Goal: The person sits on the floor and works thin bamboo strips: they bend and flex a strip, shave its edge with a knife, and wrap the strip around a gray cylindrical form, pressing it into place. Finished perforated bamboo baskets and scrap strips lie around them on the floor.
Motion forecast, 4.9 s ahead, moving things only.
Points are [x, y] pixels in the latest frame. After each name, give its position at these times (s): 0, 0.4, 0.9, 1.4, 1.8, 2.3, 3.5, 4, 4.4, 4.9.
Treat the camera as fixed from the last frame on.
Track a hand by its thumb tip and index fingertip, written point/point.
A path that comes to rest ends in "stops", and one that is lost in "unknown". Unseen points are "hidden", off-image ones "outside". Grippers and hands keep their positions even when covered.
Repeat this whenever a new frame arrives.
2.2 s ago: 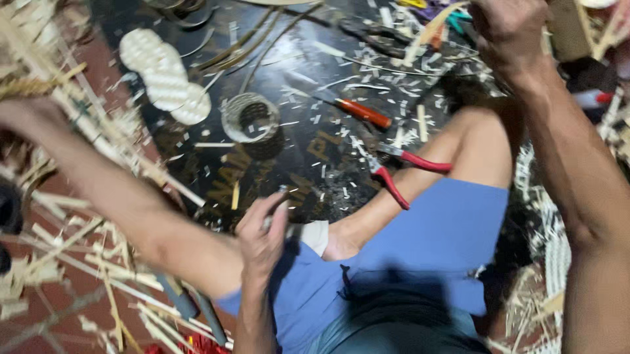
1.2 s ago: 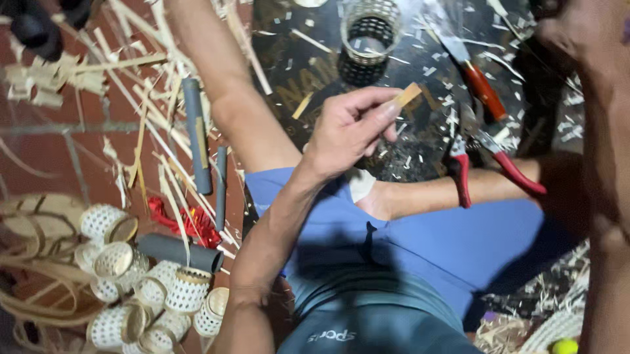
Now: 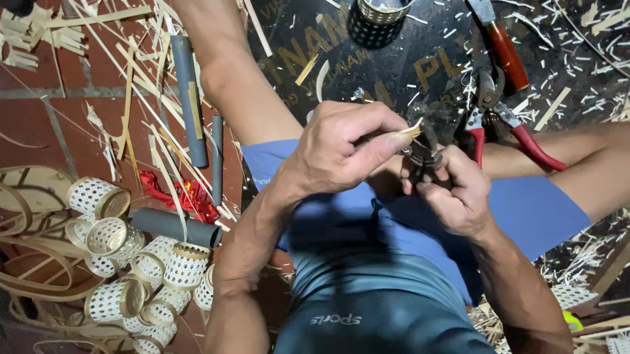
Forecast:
thin bamboo strip: [406, 132] [402, 117] [403, 110] [288, 90] [388, 102] [396, 111] [360, 110] [399, 115] [395, 106] [403, 154]
knife with red-brown handle: [491, 29] [491, 29] [491, 29] [491, 29] [491, 29] [491, 29] [491, 29] [487, 21] [517, 107] [459, 176]
dark metal cutters: [429, 155] [424, 139] [480, 124] [444, 114] [440, 116] [434, 129] hidden [602, 39] stops
left hand: [401, 140]/[402, 133] [404, 122]/[398, 114] [307, 125]/[316, 121] [196, 39]/[218, 30] [383, 111]/[392, 99] [396, 122]/[398, 115] [365, 122]/[369, 100] [387, 125]/[400, 98] [380, 115]/[392, 88] [389, 156]/[400, 140]
right hand: [426, 183]/[444, 183] [427, 158]/[427, 140] [468, 156]/[464, 123] [445, 141]/[447, 129] [441, 141]/[452, 121] [426, 142]/[445, 137] [460, 104]/[467, 94] [493, 26]/[509, 10] [511, 43]/[506, 15] [478, 200]/[443, 167]

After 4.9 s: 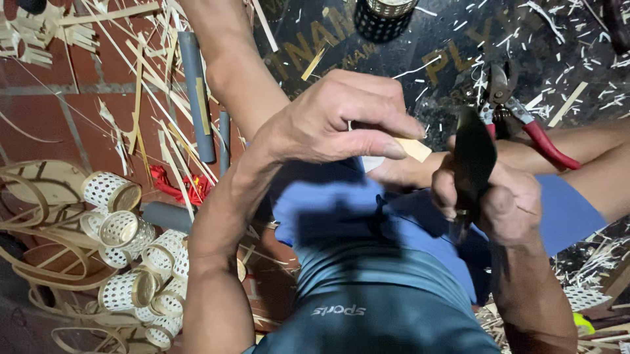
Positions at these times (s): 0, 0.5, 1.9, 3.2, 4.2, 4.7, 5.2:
thin bamboo strip: [411, 148] [412, 151] [456, 158] [525, 119] outside [495, 10] [488, 0]
split-off bamboo strip: hidden hidden hidden [563, 155] outside outside hidden
knife with red-brown handle: [470, 172] [449, 176] [467, 165] [443, 162] [476, 105] [588, 47] hidden
left hand: [396, 150]/[408, 134] [398, 154]/[416, 139] [425, 150]/[440, 138] [392, 108]/[407, 92] outside outside [485, 4]/outside
right hand: [489, 197]/[453, 163] [472, 203]/[437, 188] [492, 193]/[451, 140] [436, 121]/[415, 85] [463, 69]/[462, 71] [550, 28]/[556, 13] outside

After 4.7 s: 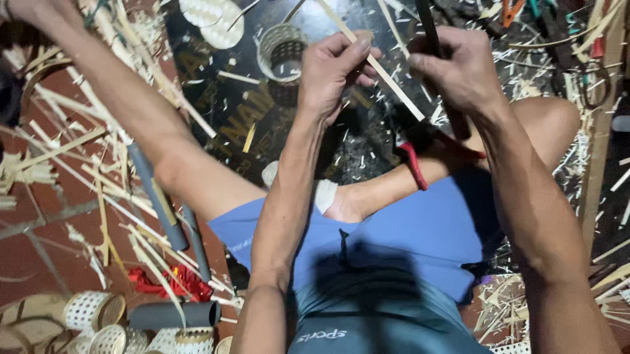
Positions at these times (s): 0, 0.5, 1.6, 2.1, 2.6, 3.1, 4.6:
thin bamboo strip: [366, 56] [354, 53] [313, 141] [254, 148] [248, 150] [254, 159] [210, 141]
knife with red-brown handle: [439, 64] hidden [385, 120] [351, 181] [351, 202] [320, 201] [265, 212]
left hand: [362, 42]/[372, 42] [353, 57]/[362, 40] [324, 172]/[313, 156] [322, 152]/[317, 138] [316, 169]/[310, 160] [305, 163]/[299, 157] [240, 166]/[201, 146]
right hand: [408, 58]/[408, 47] [418, 13]/outside [372, 135]/[372, 131] [382, 165]/[355, 179] [373, 181]/[349, 194] [341, 179]/[311, 168] [275, 163]/[255, 138]

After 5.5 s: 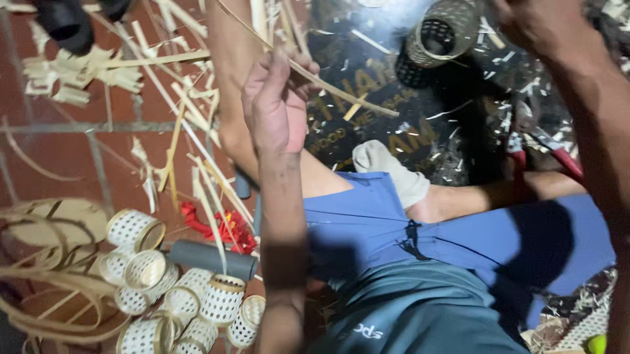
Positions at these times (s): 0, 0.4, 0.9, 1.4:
thin bamboo strip: [300, 69] [370, 68] [339, 103] [386, 130]
knife with red-brown handle: [578, 71] [613, 31] outside outside
perforated woven bamboo basket: [443, 34] [443, 34] [443, 56] [453, 100]
left hand: [276, 60]/[286, 59] [360, 61]/[368, 60] [332, 100]/[339, 91] [368, 122]/[377, 115]
right hand: [483, 1]/[487, 7] [600, 61]/[611, 32] [446, 75]/[447, 70] [495, 164]/[483, 145]

